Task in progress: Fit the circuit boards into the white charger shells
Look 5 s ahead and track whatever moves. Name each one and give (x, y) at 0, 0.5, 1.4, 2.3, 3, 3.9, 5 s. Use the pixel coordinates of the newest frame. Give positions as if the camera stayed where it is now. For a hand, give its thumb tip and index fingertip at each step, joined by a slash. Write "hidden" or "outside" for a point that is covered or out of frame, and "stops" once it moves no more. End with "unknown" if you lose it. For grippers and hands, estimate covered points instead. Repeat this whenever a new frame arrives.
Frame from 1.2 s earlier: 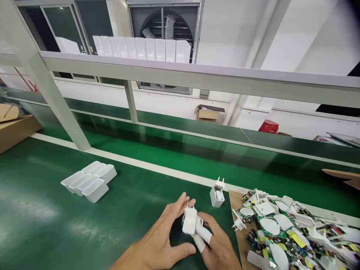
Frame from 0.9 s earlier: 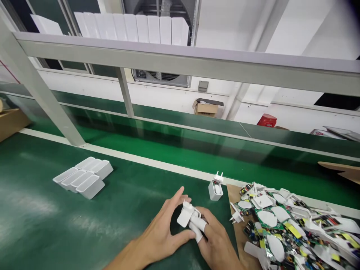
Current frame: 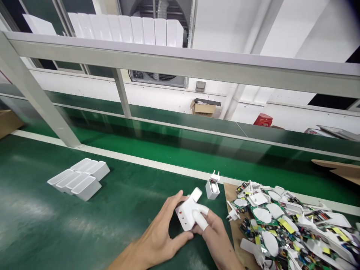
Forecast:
white charger shell with fitted board and plug: (187, 213) (187, 219) (203, 183) (199, 184) stops
white charger shell: (86, 188) (86, 188) (86, 188) (80, 187) (183, 204) (167, 199) (170, 200)
green circuit board with white plug cap: hidden hidden hidden hidden (237, 209) (183, 221) (188, 212)
left hand: (187, 231)/(180, 191) (189, 232)/(180, 197) (212, 200)/(206, 165) (93, 187)/(97, 187) (187, 215)/(188, 206) (172, 213)/(173, 182) (171, 216)/(174, 180)
right hand: (193, 214)/(187, 209) (192, 215)/(185, 218) (209, 200)/(216, 184) (191, 228)/(189, 207) (251, 217)/(235, 208) (198, 224)/(192, 214) (197, 219)/(194, 200)

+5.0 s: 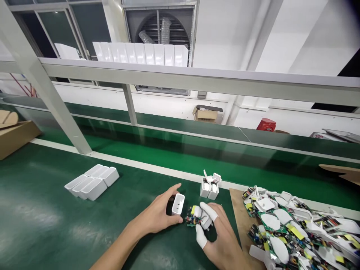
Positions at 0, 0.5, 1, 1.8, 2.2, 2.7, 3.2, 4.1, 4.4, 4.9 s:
white charger shell: (178, 204) (183, 208) (184, 209) (186, 210) (185, 209) (188, 209) stops
left hand: (179, 220)/(181, 185) (182, 215)/(188, 187) (183, 215)/(189, 189) (185, 216)/(191, 190) (186, 215)/(191, 190) (186, 215)/(193, 193) (189, 217)/(193, 193) (187, 215)/(193, 192) (187, 216)/(193, 192) (189, 219)/(194, 193)

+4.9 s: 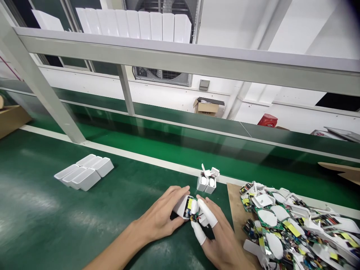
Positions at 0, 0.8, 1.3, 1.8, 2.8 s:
white charger shell: (183, 206) (184, 207) (187, 205) (189, 208) (194, 212)
green circuit board with white plug cap: (192, 208) (186, 209) (192, 196) (185, 203) hidden
left hand: (183, 213)/(190, 187) (181, 208)/(189, 186) (189, 217)/(178, 176) (190, 214)/(182, 177) (196, 223)/(193, 190)
right hand: (201, 221)/(200, 201) (196, 220)/(191, 203) (197, 217)/(190, 203) (198, 219)/(187, 207) (200, 204)/(190, 204)

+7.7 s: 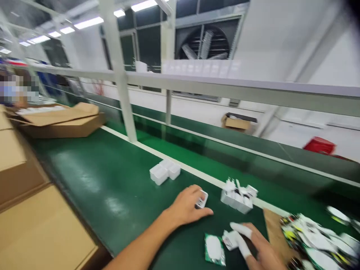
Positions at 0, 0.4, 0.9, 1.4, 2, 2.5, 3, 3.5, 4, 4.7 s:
white charger shell: (201, 199) (203, 199) (207, 199) (211, 209) (219, 213) (221, 215) (223, 217) (222, 215) (223, 215) (229, 222)
green circuit board with white plug cap: hidden (218, 241) (234, 228) (234, 220) (234, 221) (235, 220) (237, 222) (236, 221) (238, 221) (224, 220)
left hand: (214, 216)/(207, 204) (212, 210)/(208, 203) (213, 211)/(210, 202) (213, 226)/(217, 196) (219, 222)/(226, 196) (220, 223)/(229, 198) (222, 226)/(231, 200) (222, 224)/(228, 197) (222, 223)/(230, 198) (224, 229)/(228, 198)

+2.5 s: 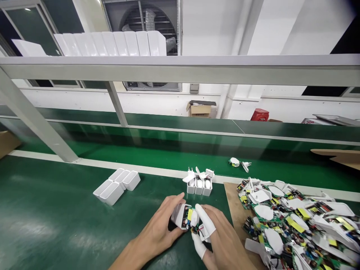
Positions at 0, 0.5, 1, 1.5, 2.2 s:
white charger shell: (180, 216) (182, 217) (181, 215) (182, 215) (188, 220)
green circuit board with white plug cap: (191, 218) (192, 219) (193, 217) (194, 217) (183, 221)
right hand: (208, 235)/(198, 207) (207, 232)/(197, 205) (211, 236)/(199, 205) (214, 240)/(199, 207) (204, 221)/(199, 206)

